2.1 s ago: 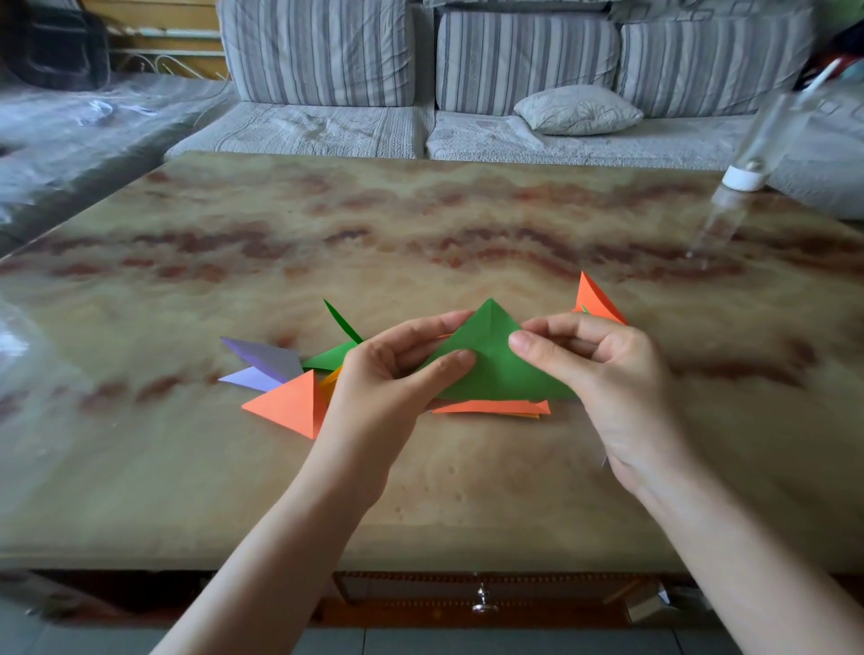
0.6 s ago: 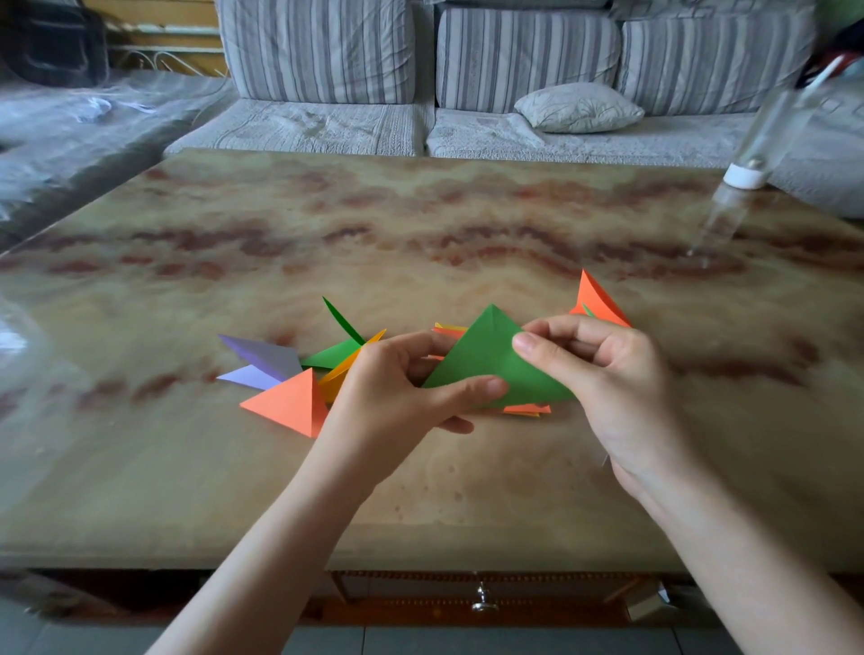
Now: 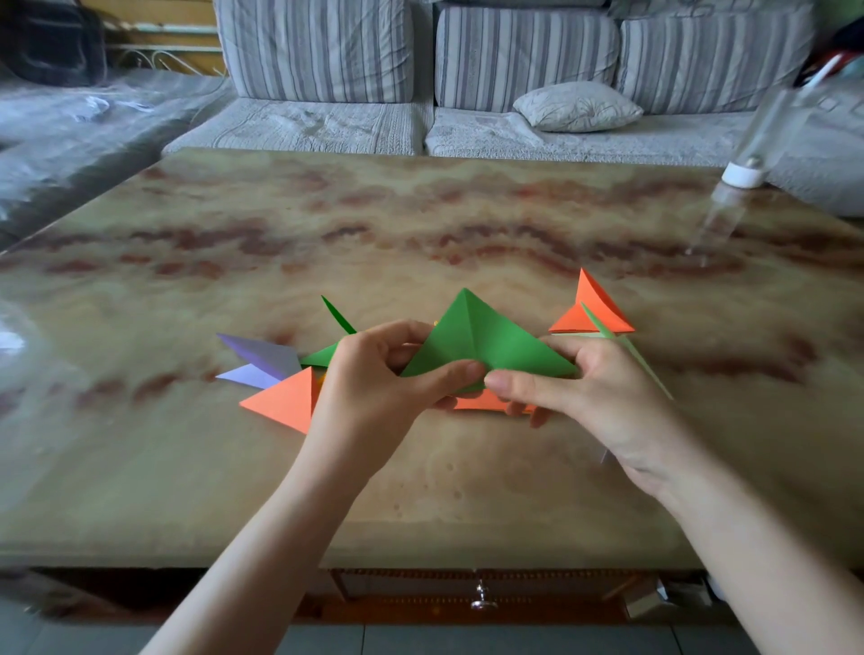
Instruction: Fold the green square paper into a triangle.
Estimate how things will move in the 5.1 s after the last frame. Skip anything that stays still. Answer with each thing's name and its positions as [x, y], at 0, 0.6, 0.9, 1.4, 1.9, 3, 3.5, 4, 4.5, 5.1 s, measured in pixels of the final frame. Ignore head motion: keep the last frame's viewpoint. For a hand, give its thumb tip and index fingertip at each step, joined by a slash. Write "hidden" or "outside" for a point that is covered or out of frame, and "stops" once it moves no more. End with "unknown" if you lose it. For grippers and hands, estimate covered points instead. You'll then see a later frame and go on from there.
green square paper: [475, 342] [482, 348] [482, 357] [473, 350] [468, 346] [484, 355] [489, 362] [497, 362] [516, 349] [524, 338]
left hand: [484, 373]/[473, 349] [484, 382]/[473, 357] [486, 391]/[477, 365] [475, 380]/[464, 354] [470, 375]/[457, 349] [490, 391]/[467, 357] [493, 413]/[488, 362] [485, 406]/[479, 381] [461, 387]/[456, 343] [419, 365]/[434, 321]
right hand: [485, 384]/[496, 381] [488, 392]/[488, 399] [487, 407]/[495, 420] [532, 392]/[528, 413] [543, 392]/[527, 410] [493, 394]/[494, 384] [500, 393]/[503, 385] [503, 392]/[515, 392] [524, 379]/[531, 375] [538, 367]/[537, 361]

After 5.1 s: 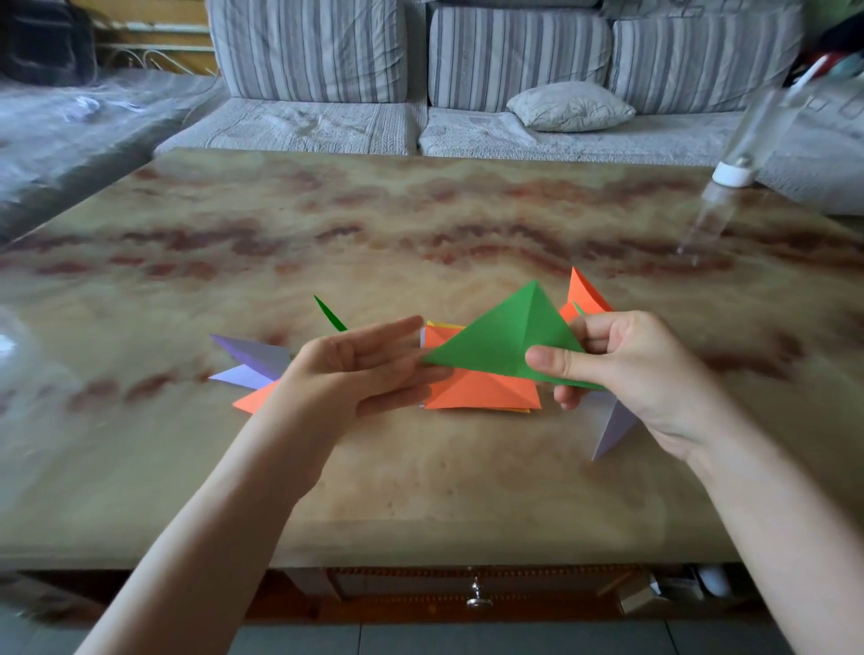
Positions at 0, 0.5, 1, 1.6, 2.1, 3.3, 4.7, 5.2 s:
green square paper: [516, 336] [489, 328] [487, 359] [494, 326] [497, 382] [481, 371] [516, 391] [561, 350]
left hand: [411, 364]/[426, 320] [467, 353]/[481, 353] [462, 360]/[472, 344] [483, 350]/[504, 344] [479, 361]/[498, 354] [482, 351]/[482, 346] [487, 372]/[494, 379] [406, 338]/[416, 349]
right hand: [529, 364]/[528, 359] [485, 352]/[480, 345] [526, 381]/[499, 361] [505, 351]/[510, 336] [527, 328]/[517, 316] [502, 355]/[501, 357] [499, 339]/[504, 350] [561, 303]/[562, 314]

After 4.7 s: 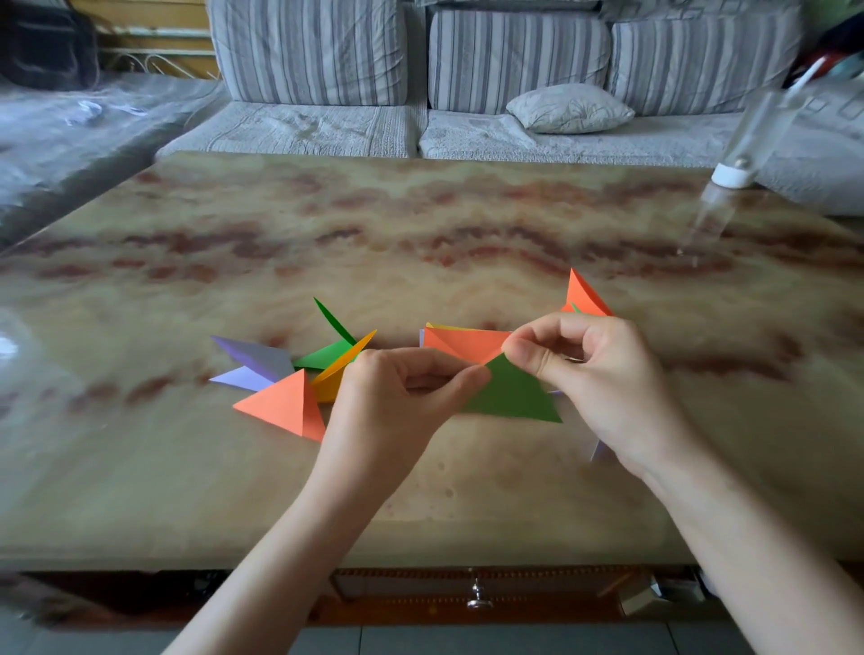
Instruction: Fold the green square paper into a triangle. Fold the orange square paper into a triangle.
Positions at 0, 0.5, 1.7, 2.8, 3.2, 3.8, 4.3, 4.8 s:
green square paper: [510, 393] [556, 352] [401, 444] [407, 440] stops
orange square paper: [467, 346] [467, 346] [467, 346] [484, 324] [462, 331] [449, 322] [475, 335] [476, 337]
left hand: [485, 374]/[492, 381] [404, 340]/[414, 351] [389, 336]/[396, 338] [404, 324]/[422, 334] [435, 287]/[421, 280] [425, 330]/[445, 321] [481, 364]/[470, 326] [485, 379]/[474, 335]
right hand: [497, 341]/[502, 352] [558, 305]/[559, 316] [426, 440]/[432, 423] [532, 320]/[516, 316] [502, 338]/[493, 330] [488, 353]/[488, 351] [498, 337]/[516, 308] [499, 339]/[514, 306]

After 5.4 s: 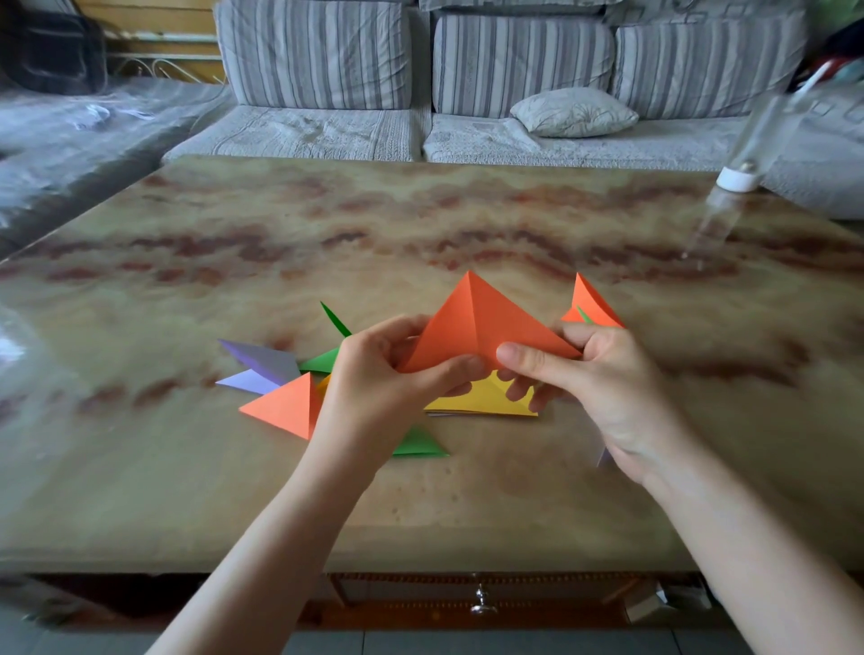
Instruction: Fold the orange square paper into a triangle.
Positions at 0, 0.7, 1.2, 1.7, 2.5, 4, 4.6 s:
orange square paper: [477, 325] [475, 310] [466, 305] [455, 302] [497, 320] [474, 320] [505, 337]
left hand: [484, 367]/[471, 333] [481, 351]/[468, 329] [477, 348]/[461, 321] [459, 344]/[446, 323] [464, 348]/[446, 311] [465, 334]/[477, 325] [476, 351]/[487, 322]
right hand: [500, 356]/[501, 356] [487, 356]/[487, 356] [511, 341]/[508, 347] [554, 310]/[546, 311] [512, 341]/[516, 345] [499, 346]/[503, 351] [503, 321]/[518, 302]

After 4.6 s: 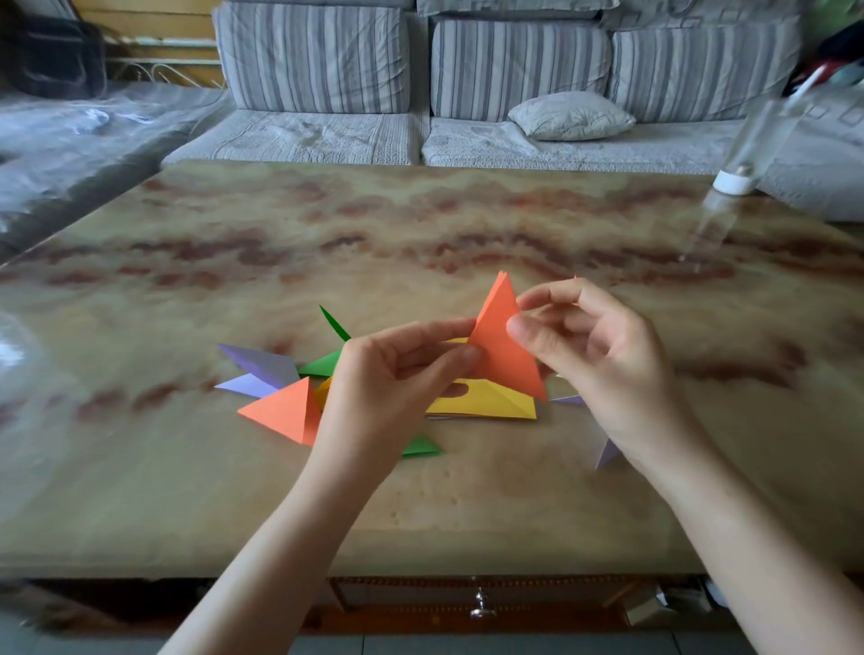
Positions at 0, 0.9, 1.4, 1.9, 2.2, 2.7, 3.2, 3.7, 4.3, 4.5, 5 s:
green square paper: [419, 447] [419, 447] [419, 447] [419, 447] [419, 447] [419, 447] [419, 447] [419, 447] [419, 447] [398, 437] [360, 430]
orange square paper: [504, 340] [471, 365] [479, 374] [480, 382] [483, 365] [511, 390] [513, 377] [528, 354] [563, 339] [544, 343] [403, 447]
salmon folded paper triangle: [283, 409] [283, 409] [283, 409] [283, 409] [283, 409] [283, 409] [283, 409] [283, 409] [283, 409] [283, 409] [236, 405]
left hand: [475, 355]/[485, 326] [485, 353]/[483, 341] [492, 361]/[492, 352] [489, 350]/[492, 357] [484, 343]/[485, 345] [497, 364]/[498, 362] [488, 351]/[493, 365] [459, 348]/[461, 367] [393, 361]/[382, 352] [422, 466]/[418, 420] [375, 445]/[392, 406]
right hand: [501, 325]/[516, 306] [517, 337]/[506, 322] [508, 345]/[507, 345] [489, 359]/[495, 357] [495, 344]/[506, 351] [488, 343]/[493, 352] [498, 328]/[501, 340] [528, 307]/[529, 318] [572, 293]/[570, 301] [549, 298]/[546, 306] [411, 406]/[411, 407]

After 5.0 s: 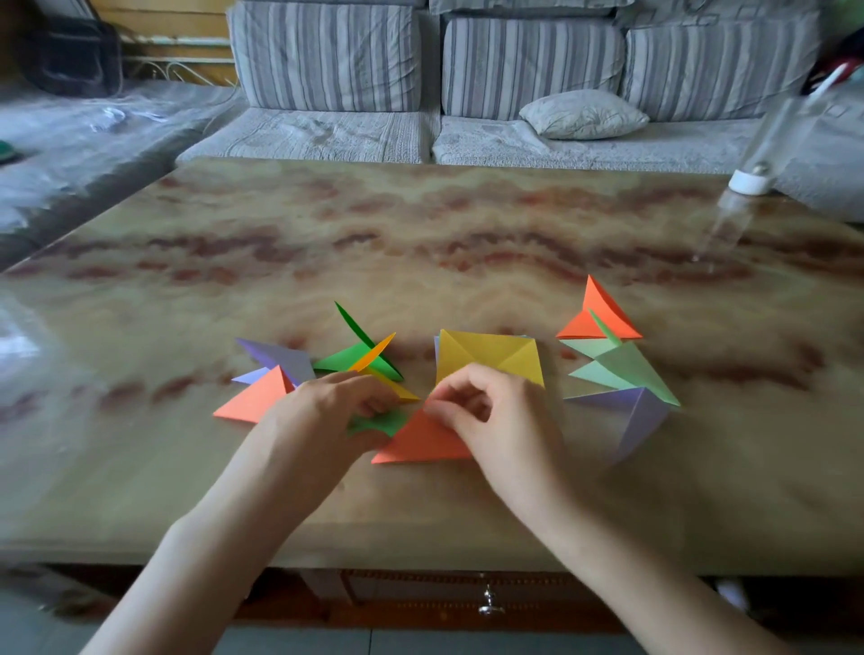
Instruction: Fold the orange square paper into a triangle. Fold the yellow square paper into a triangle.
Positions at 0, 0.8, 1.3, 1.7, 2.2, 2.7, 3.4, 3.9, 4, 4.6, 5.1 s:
green square paper: [377, 424] hidden hidden hidden [302, 392] stops
orange square paper: [423, 440] [340, 412] [328, 397] stops
yellow square paper: [490, 357] [490, 357] [470, 363] [480, 360] [500, 302] [464, 327] [509, 358] [508, 363] [509, 361] [513, 354] [515, 345]
salmon folded paper triangle: [257, 397] [228, 395] [206, 399] [222, 399] stops
left hand: [388, 440]/[406, 402] [377, 431]/[372, 427] [336, 401]/[346, 375] [384, 364]/[389, 345] [442, 312]/[467, 328] [447, 335]/[451, 316] [500, 364]/[490, 348] [500, 364]/[488, 331] [500, 364]/[487, 311] [424, 306]/[478, 290] [513, 375]/[510, 360]
right hand: [425, 402]/[425, 403] [372, 437]/[358, 431] [458, 398]/[457, 365] [470, 391]/[462, 383] [543, 315]/[533, 306] [503, 374]/[485, 354] [508, 336]/[525, 303] [523, 322]/[526, 323] [523, 321]/[527, 321] [528, 316]/[529, 314] [540, 310]/[537, 309]

